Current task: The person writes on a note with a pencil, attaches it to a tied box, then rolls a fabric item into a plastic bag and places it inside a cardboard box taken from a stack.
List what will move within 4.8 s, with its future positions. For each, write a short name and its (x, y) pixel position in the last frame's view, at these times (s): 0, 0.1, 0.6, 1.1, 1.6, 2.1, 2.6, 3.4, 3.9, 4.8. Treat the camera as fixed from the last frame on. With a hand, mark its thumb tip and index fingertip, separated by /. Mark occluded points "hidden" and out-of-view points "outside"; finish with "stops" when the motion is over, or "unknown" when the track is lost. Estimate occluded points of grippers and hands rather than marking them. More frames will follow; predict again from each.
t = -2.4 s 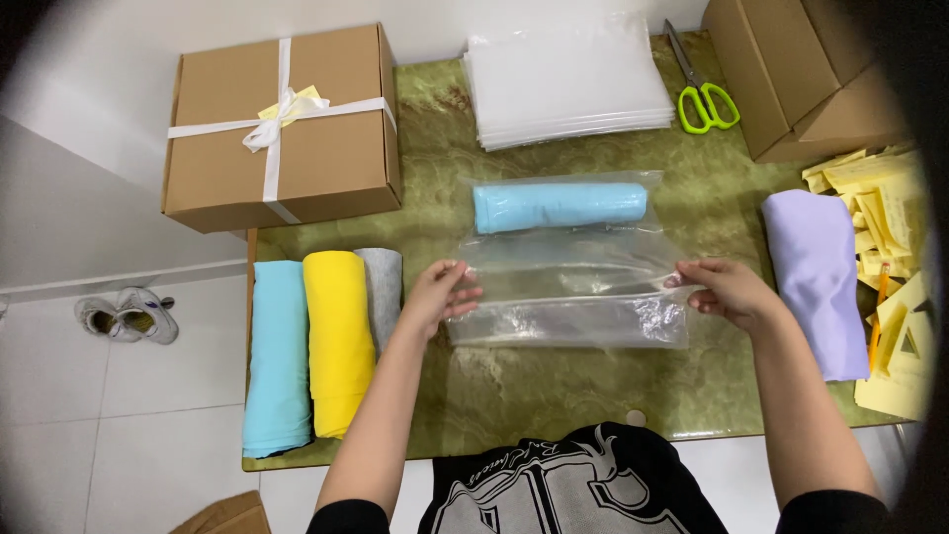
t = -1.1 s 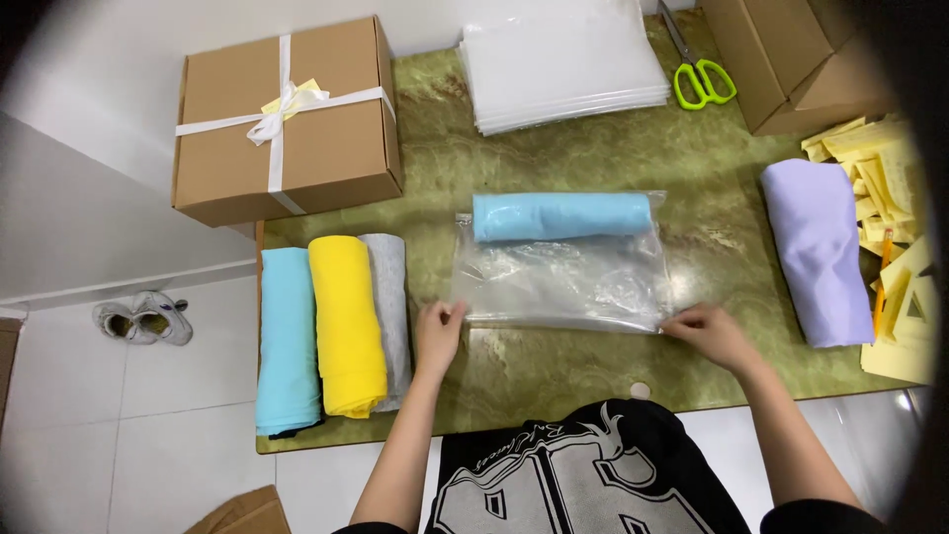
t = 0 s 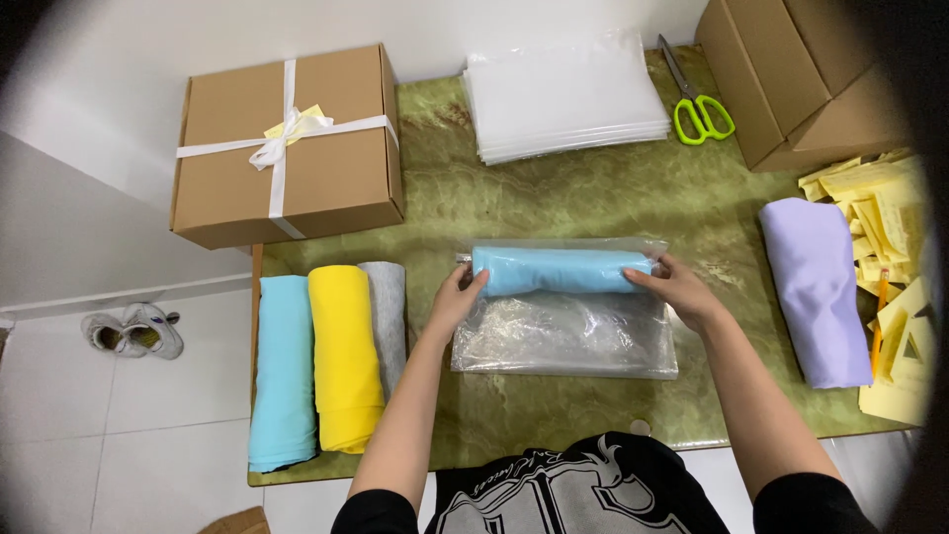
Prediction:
clear plastic bag with light blue fabric roll: (564, 300) (562, 300) (555, 314) (552, 318) (550, 322) (570, 321) (566, 329) hidden hidden hidden
left hand: (489, 271)/(473, 265) (491, 272)/(477, 267) (477, 319)/(454, 303) (457, 344)/(449, 352) (452, 351)/(446, 356) (471, 346)/(464, 352) (462, 370)/(451, 356) outside outside unknown
right hand: (623, 270)/(638, 256) (625, 271)/(639, 256) (631, 311)/(650, 292) (648, 352)/(654, 355) (647, 358)/(658, 359) (668, 357)/(675, 358) (669, 367)/(679, 346) unknown

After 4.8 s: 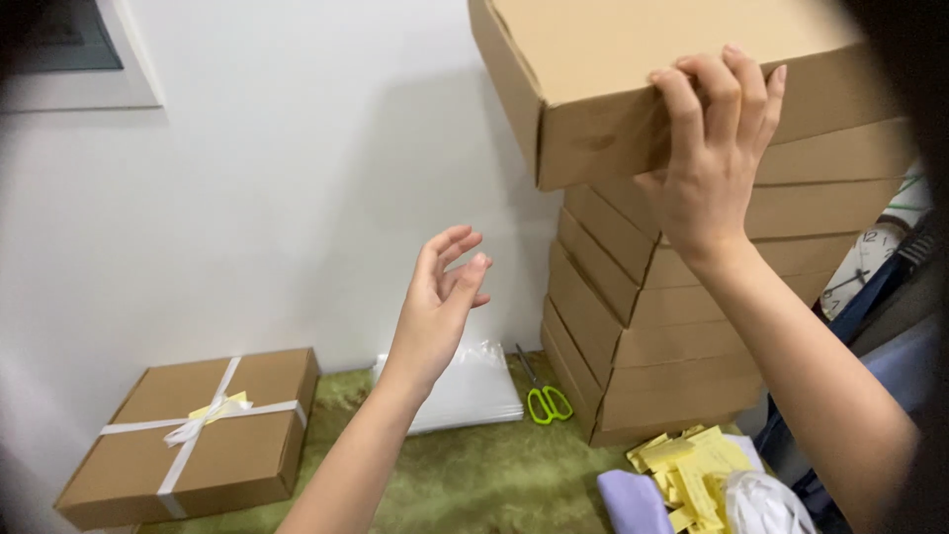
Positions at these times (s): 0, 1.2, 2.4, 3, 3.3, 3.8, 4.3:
plain cardboard box with hinged lid: (682, 74) (433, 419) (426, 419) (426, 422) (435, 433) stops
left hand: (479, 260)/(470, 233) (323, 480)/(311, 457) (318, 471)/(329, 470) (313, 473)/(326, 471) (310, 508)/(323, 504) outside outside
right hand: (650, 160)/(660, 77) (508, 477)/(517, 486) (457, 312)/(465, 312) (432, 334)/(450, 328) (446, 374)/(446, 370) outside outside

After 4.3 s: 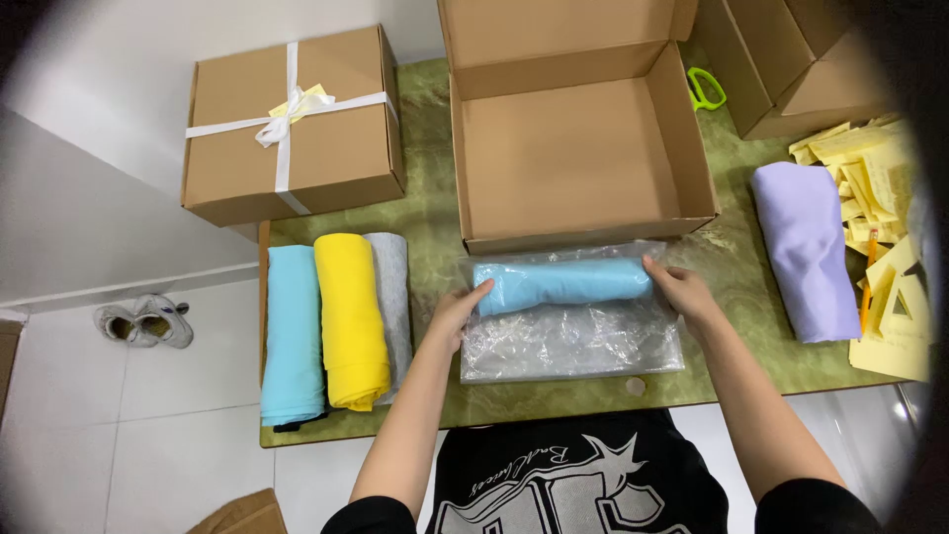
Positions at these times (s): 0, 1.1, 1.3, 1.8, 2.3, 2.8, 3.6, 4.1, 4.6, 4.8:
clear plastic bag with light blue fabric roll: (568, 307) (603, 211) (597, 164) (579, 190) (568, 195) (568, 195) (568, 195) hidden hidden hidden
plain cardboard box with hinged lid: (571, 141) (571, 141) (571, 141) (571, 141) (571, 141) (567, 106) (584, 143) (578, 166) (575, 175) (576, 176)
left hand: (494, 282)/(472, 292) (504, 171)/(496, 184) (505, 111)/(475, 125) (514, 145)/(487, 152) (479, 194)/(454, 166) (456, 204)/(446, 186) (423, 192)/(429, 181) (421, 199)/(420, 189) (466, 227)/(450, 218) (469, 219)/(453, 214)
right hand: (641, 261)/(650, 285) (701, 157)/(703, 153) (684, 98)/(689, 97) (637, 130)/(643, 128) outside outside (748, 133)/(736, 135) (711, 256)/(731, 185) (667, 292)/(685, 224) (659, 260)/(715, 201)

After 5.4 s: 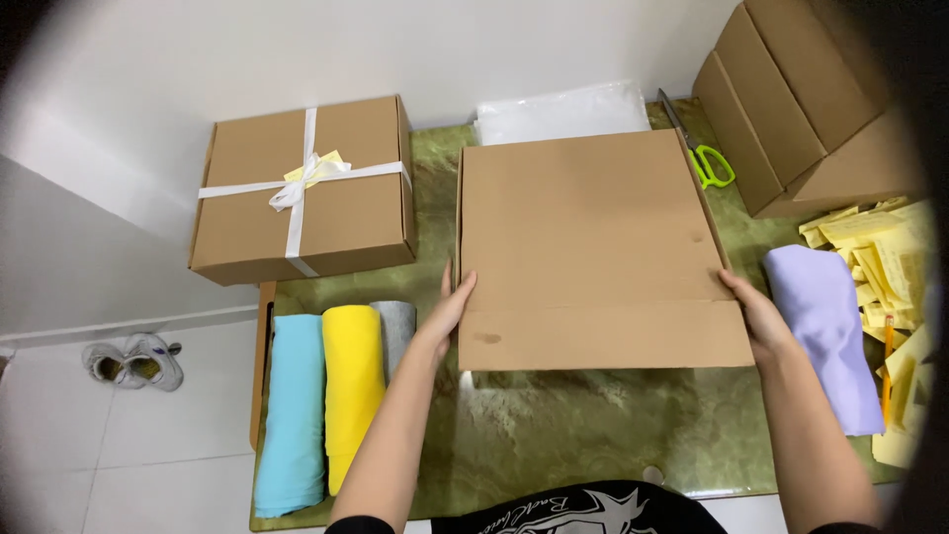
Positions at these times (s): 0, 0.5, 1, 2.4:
plain cardboard box with hinged lid: (590, 252) (598, 236) (615, 268) (609, 223)
left hand: (473, 273)/(449, 259) (429, 255)/(424, 223) (379, 227)/(437, 214) (453, 260)/(408, 198)
right hand: (718, 271)/(700, 277) (793, 247)/(781, 258) (797, 238)/(786, 240) (748, 251)/(828, 194)

